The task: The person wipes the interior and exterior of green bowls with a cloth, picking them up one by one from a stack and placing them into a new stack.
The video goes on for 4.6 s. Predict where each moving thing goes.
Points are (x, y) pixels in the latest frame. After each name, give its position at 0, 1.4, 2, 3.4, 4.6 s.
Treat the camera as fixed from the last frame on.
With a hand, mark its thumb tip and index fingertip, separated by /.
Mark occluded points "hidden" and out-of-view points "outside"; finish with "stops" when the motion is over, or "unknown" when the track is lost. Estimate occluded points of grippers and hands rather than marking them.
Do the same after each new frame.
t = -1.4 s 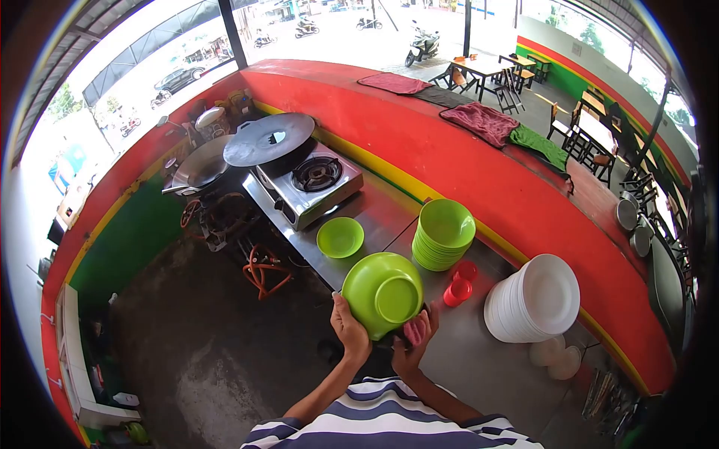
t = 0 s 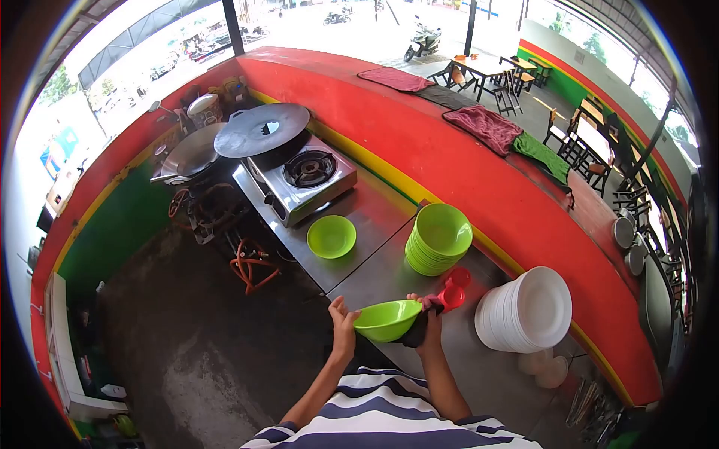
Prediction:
green plastic bowl: (388, 320) (328, 236) stops
green plastic bowl: (444, 229) (444, 229) (444, 229) (450, 211) (364, 339)
pink and black wiping cloth: (420, 321) (345, 252) (367, 264) (470, 263) (353, 338)
left hand: (351, 308)/(346, 298) (309, 230)/(304, 215) (337, 219)/(335, 207) (425, 201)/(427, 189) (338, 322)/(341, 310)
right hand: (428, 301)/(421, 300) (338, 245)/(350, 239) (388, 260)/(387, 258) (482, 257)/(492, 256) (344, 346)/(344, 322)

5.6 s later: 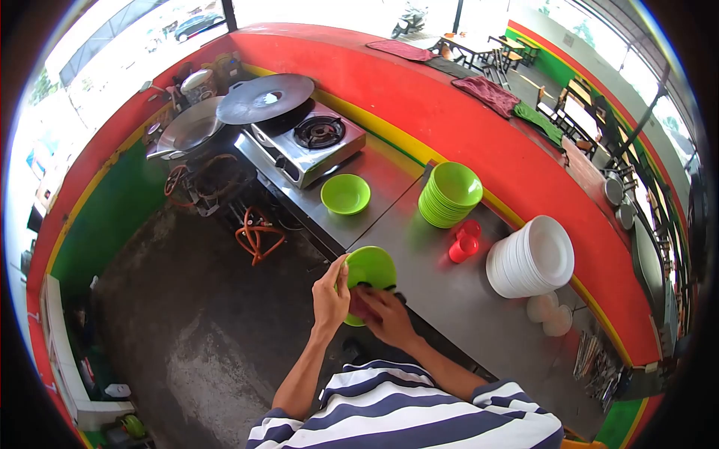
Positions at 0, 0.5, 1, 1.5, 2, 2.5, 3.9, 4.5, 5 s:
green plastic bowl: (368, 281) (353, 266) (365, 280) (338, 283) (349, 296) (342, 321) (343, 301) (350, 322) (358, 281)
pink and black wiping cloth: (366, 302) (352, 307) (356, 263) (361, 280) (375, 274) (357, 298) (370, 284) (368, 295) (385, 274)
left hand: (346, 266)/(346, 255) (324, 257)/(326, 247) (339, 266)/(337, 252) (311, 266)/(314, 254) (326, 276)/(328, 264) (336, 291)/(341, 278) (321, 287)/(322, 270) (346, 295)/(344, 288) (329, 271)/(330, 258)
right hand: (369, 318)/(360, 292) (363, 322)/(345, 302) (360, 270)/(360, 255) (371, 290)/(367, 275) (370, 288)/(377, 255) (354, 316)/(351, 263) (357, 293)/(368, 275) (367, 302)/(369, 282) (372, 283)/(383, 263)

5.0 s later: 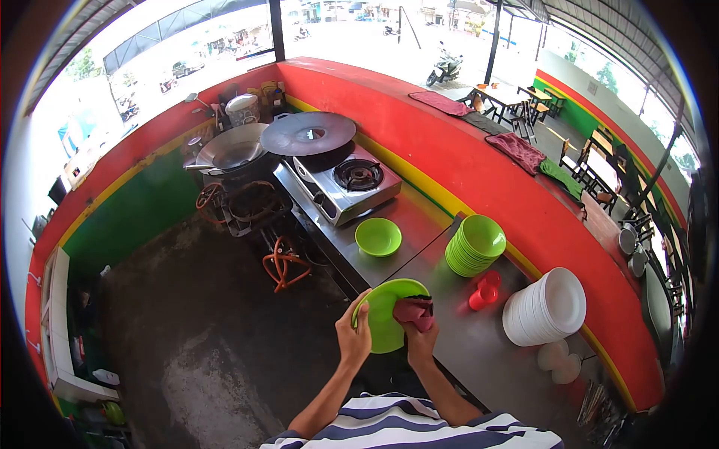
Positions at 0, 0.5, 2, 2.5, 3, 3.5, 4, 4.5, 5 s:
green plastic bowl: (390, 315) (391, 339) (435, 320) (437, 270) (423, 297) (431, 268) (432, 262) (455, 281) (440, 281)
pink and black wiping cloth: (413, 312) (415, 325) (449, 298) (450, 277) (440, 278) (450, 271) (476, 273) (480, 275) (467, 264)
left hand: (368, 303)/(369, 292) (394, 315)/(390, 302) (439, 291)/(439, 289) (428, 255)/(428, 247) (426, 273)/(427, 267) (409, 255)/(410, 254) (401, 249)/(410, 252) (430, 254)/(435, 257) (430, 256)/(428, 279)
right hand: (401, 319)/(413, 302) (410, 333)/(418, 319) (445, 302)/(452, 284) (440, 281)/(451, 269) (438, 281)/(444, 270) (441, 275)/(453, 265) (483, 276)/(482, 268) (495, 274)/(489, 269) (475, 268)/(479, 251)

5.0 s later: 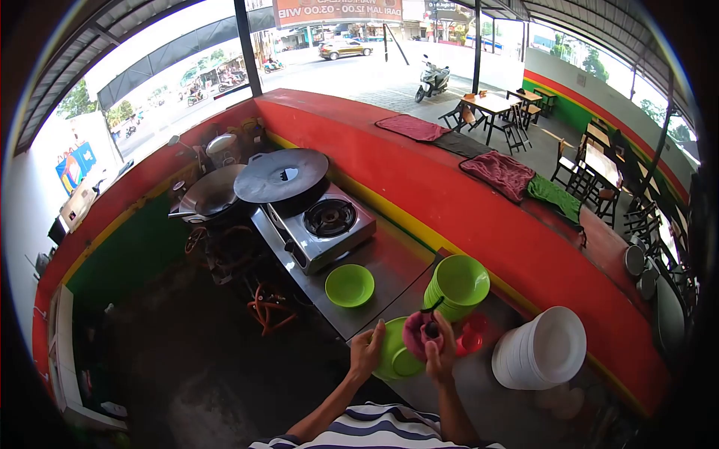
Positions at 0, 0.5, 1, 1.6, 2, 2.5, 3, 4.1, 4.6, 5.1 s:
green plastic bowl: (397, 349) (403, 347) (416, 341) (405, 360) (400, 331) (420, 354) (403, 364) (346, 284) (351, 285) (366, 274)
pink and black wiping cloth: (424, 333) (433, 332) (462, 329) (430, 335) (426, 351) (443, 329) (435, 342) (382, 278) (379, 277) (394, 287)
left hand: (382, 323)/(384, 345) (393, 323)/(390, 340) (386, 326)/(397, 346) (401, 340)/(402, 350) (369, 323)/(390, 322) (420, 352)/(415, 360) (381, 336)/(378, 334) (326, 284)/(322, 264) (333, 282)/(331, 267) (349, 270)/(344, 257)
right hand: (432, 338)/(441, 315) (432, 338)/(439, 322) (460, 333)/(460, 316) (431, 341)/(432, 323) (422, 355)/(434, 339) (444, 336)/(444, 319) (449, 337)/(431, 338) (380, 275)/(385, 271) (375, 277)/(384, 276) (393, 284)/(401, 280)

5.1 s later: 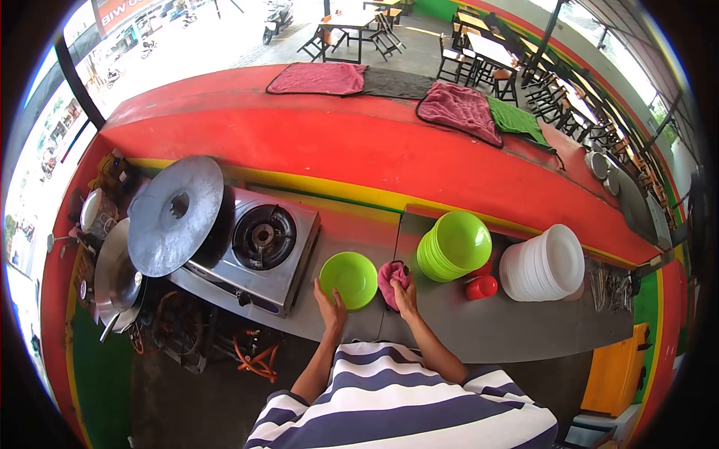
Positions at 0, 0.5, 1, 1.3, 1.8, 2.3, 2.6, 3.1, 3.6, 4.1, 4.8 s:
green plastic bowl: (463, 240) (463, 240) (461, 242) (464, 244) (491, 265) (470, 277) (444, 298) (423, 300) (416, 308) (395, 334) (364, 312)
pink and black wiping cloth: (393, 282) (487, 280) (500, 285) (510, 274) (517, 262) (468, 299) (452, 285) (426, 320) (410, 324) (378, 298) (371, 301)
left hand: (332, 290)/(316, 279) (432, 254)/(414, 242) (447, 252)/(436, 232) (448, 248)/(437, 232) (480, 266)/(469, 251) (451, 285)/(445, 270) (430, 292)/(425, 276) (401, 294)/(397, 281) (393, 312)/(390, 293) (361, 325)/(356, 308) (336, 307)/(333, 295)
right hand: (392, 280)/(395, 270) (487, 277)/(501, 275) (503, 283)/(506, 274) (515, 272)/(514, 264) (515, 267)/(528, 251) (459, 322)/(457, 304) (455, 301)/(452, 283) (423, 340)/(418, 324) (408, 342)/(407, 321) (379, 307)/(385, 292) (379, 315)/(379, 294)

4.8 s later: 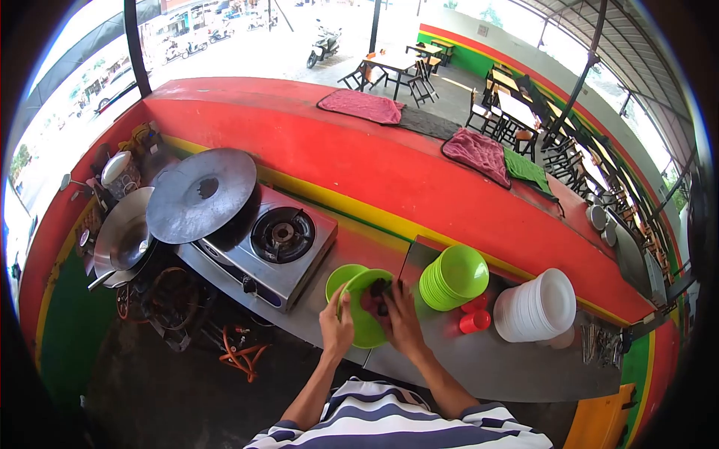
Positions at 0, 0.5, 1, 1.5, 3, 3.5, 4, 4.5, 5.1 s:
green plastic bowl: (368, 308) (366, 289) (361, 286) (387, 324) (382, 341) (384, 301) (399, 354) (446, 401) outside
pink and black wiping cloth: (376, 300) (361, 321) (388, 293) (404, 311) (395, 318) (390, 318) (423, 340) (439, 408) outside
left hand: (345, 295)/(345, 286) (334, 285)/(337, 277) (325, 284)/(335, 277) (372, 302)/(372, 292) (389, 325)/(392, 311) (356, 316)/(355, 297) (390, 332)/(394, 325) (421, 408)/(426, 390) (364, 447)/(376, 443)
right hand: (381, 315)/(385, 294) (354, 347)/(357, 327) (401, 303)/(422, 285) (398, 306)/(402, 293) (396, 321)/(398, 307) (394, 311)/(397, 302) (421, 338)/(429, 329) (446, 405)/(451, 398) outside

